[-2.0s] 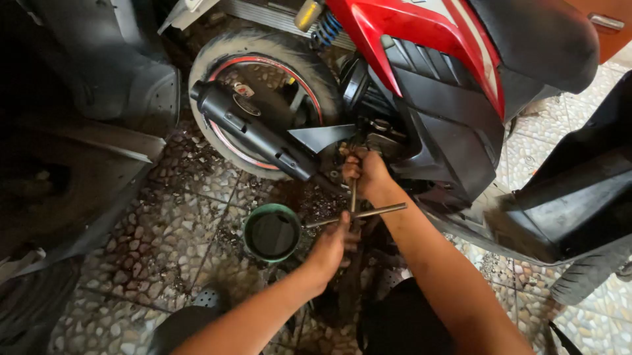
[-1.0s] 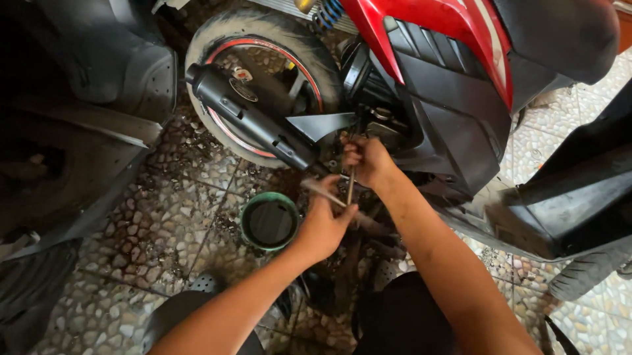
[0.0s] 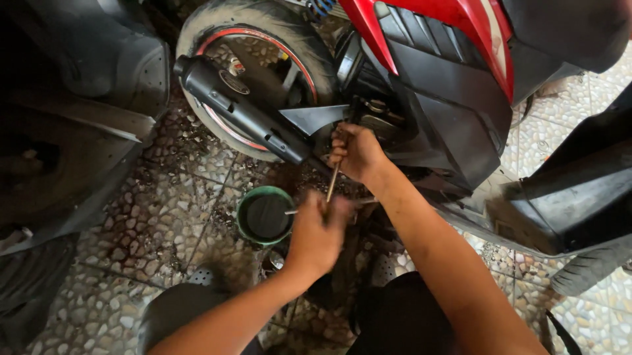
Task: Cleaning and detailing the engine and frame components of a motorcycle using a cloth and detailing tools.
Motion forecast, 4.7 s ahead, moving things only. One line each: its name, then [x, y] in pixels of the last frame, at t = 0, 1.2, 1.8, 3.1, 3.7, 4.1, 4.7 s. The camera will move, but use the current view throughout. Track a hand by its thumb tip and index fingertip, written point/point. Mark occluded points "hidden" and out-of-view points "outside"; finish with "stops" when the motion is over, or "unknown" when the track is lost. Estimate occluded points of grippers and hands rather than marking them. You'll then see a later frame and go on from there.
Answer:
metal T-handle socket wrench: [331, 189] [330, 188] [345, 206] [323, 186] [331, 180] [326, 194] [340, 201]
left hand: [342, 215]/[326, 215] [343, 210]/[327, 192] [344, 205]/[340, 179] [318, 192]/[326, 206] [324, 206]/[342, 183] [322, 208]/[331, 214] [343, 196]/[301, 184]
right hand: [341, 124]/[341, 132] [336, 124]/[334, 132] [334, 126]/[333, 133] [334, 120]/[332, 130] [332, 125]/[332, 135] [335, 125]/[334, 136] [334, 135]/[337, 142]

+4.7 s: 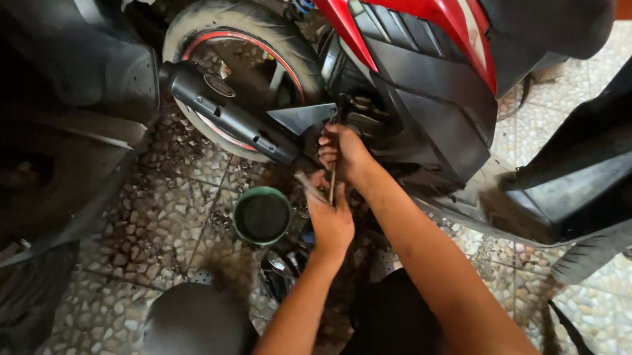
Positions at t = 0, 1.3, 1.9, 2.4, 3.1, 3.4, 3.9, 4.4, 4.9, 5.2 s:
metal T-handle socket wrench: [332, 189] [305, 213] [299, 247] [300, 243] [304, 241] [301, 236] [298, 239] [299, 239] [328, 253] [331, 237]
left hand: [331, 183]/[289, 174] [298, 220]/[302, 212] [309, 263]/[302, 259] [310, 260]/[303, 255] [309, 256]/[298, 251] [305, 247]/[297, 243] [304, 250]/[294, 248] [307, 251]/[298, 246] [311, 261]/[321, 259] [323, 233]/[330, 219]
right hand: [326, 126]/[330, 134] [337, 242]/[340, 237] [348, 212]/[349, 187] [350, 193]/[362, 163] [382, 236]/[386, 232] [366, 215]/[366, 198] [347, 213]/[351, 186] [333, 230]/[330, 214] [340, 266]/[339, 255] [352, 253]/[349, 251]

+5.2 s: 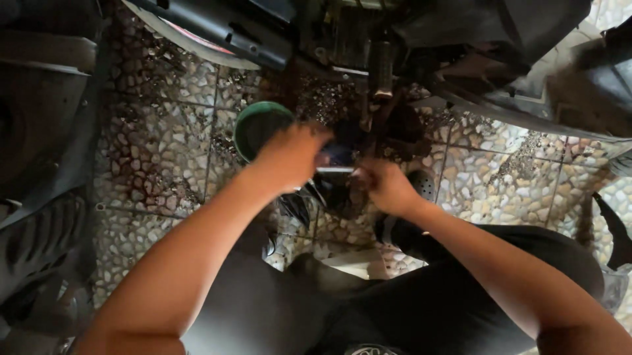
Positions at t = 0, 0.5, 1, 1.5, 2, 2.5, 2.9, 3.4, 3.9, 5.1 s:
metal T-handle socket wrench: [331, 171] [335, 97] [342, 93] [343, 102] [348, 149] stops
dark blue cloth: [343, 144] [343, 144] [343, 144] [343, 144] [342, 149] [350, 164] [348, 175] [356, 177] [346, 171] [313, 133]
left hand: [321, 163]/[330, 143] [302, 138]/[300, 115] [294, 132]/[291, 111] [292, 136]/[291, 113] [288, 137]/[285, 117] [285, 132]/[283, 110] [305, 140]/[303, 123] [363, 157]/[356, 129] [351, 144]/[347, 126] [353, 118]/[353, 121]
right hand: [361, 179]/[357, 176] [383, 108]/[382, 112] [387, 88]/[387, 86] [385, 110]/[391, 102] [358, 150]/[360, 151] [363, 160]/[372, 152] [381, 154]/[381, 154] [400, 108]/[392, 105] [371, 120]/[339, 109] [292, 202]/[289, 178]

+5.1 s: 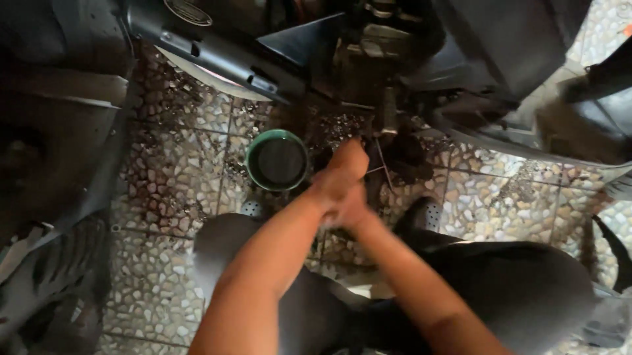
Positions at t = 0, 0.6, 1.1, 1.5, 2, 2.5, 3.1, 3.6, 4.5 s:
dark blue cloth: [326, 161] [352, 162] [355, 166] [356, 169] [299, 161] [314, 154] [322, 217] [310, 203] [341, 117]
left hand: [362, 145]/[361, 147] [357, 132]/[358, 128] [370, 181]/[372, 172] [371, 223]/[382, 212] [399, 262]/[415, 236] [339, 183]/[339, 154] [319, 157]/[327, 134] [326, 148]/[330, 137] [320, 125]/[322, 115]
right hand: [308, 227]/[305, 204] [343, 177]/[360, 145] [350, 151]/[351, 144] [325, 165]/[324, 165] [307, 171]/[312, 174] [323, 163]/[322, 157] [355, 158]/[358, 145] [385, 166]/[385, 162] [375, 131]/[388, 117]

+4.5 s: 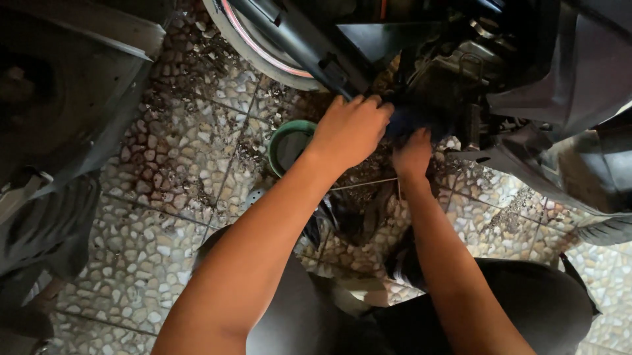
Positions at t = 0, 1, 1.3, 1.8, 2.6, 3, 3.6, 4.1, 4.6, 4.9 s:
dark blue cloth: [415, 120] [400, 183] [395, 195] [391, 196] [353, 161] [390, 168] [398, 113] stops
left hand: [381, 122]/[384, 113] [379, 158]/[406, 134] [377, 168]/[397, 150] [402, 173]/[395, 168] [357, 110]/[346, 111] [373, 157]/[364, 152] [370, 138]/[363, 136] stops
right hand: [398, 139]/[414, 129] [439, 183]/[420, 173] [426, 195]/[412, 183] [385, 193]/[398, 174] [366, 186]/[369, 180] [409, 165]/[401, 152] [394, 131]/[412, 104] [390, 134]/[411, 103] [395, 132]/[414, 99] [396, 126]/[421, 94]

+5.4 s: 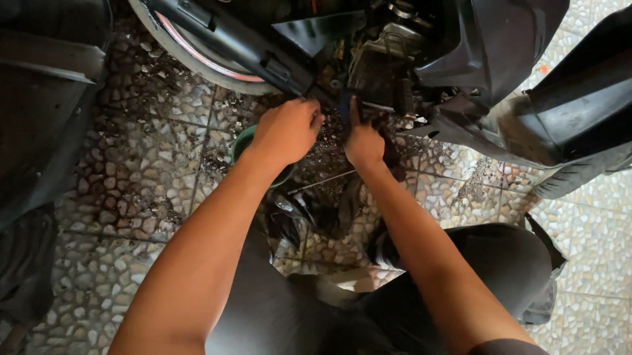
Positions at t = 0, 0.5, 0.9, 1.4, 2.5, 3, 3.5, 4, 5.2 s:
dark blue cloth: [348, 106] [338, 96] [338, 138] [351, 107] [373, 126] [368, 150] [364, 127] [363, 176] [357, 135]
left hand: [322, 117]/[313, 119] [319, 116]/[311, 117] [319, 116]/[311, 117] [317, 115]/[309, 115] [318, 116]/[312, 114] [330, 100]/[322, 100] [333, 96]/[324, 93] [323, 100]/[315, 97] [322, 109]/[316, 106]
right hand: [351, 134]/[355, 94] [349, 124]/[346, 85] [353, 111]/[353, 72] [370, 129]/[360, 91] [371, 140]/[383, 122] [371, 135]/[384, 116] [372, 122]/[396, 88] [365, 118]/[397, 95] [365, 126]/[385, 98]

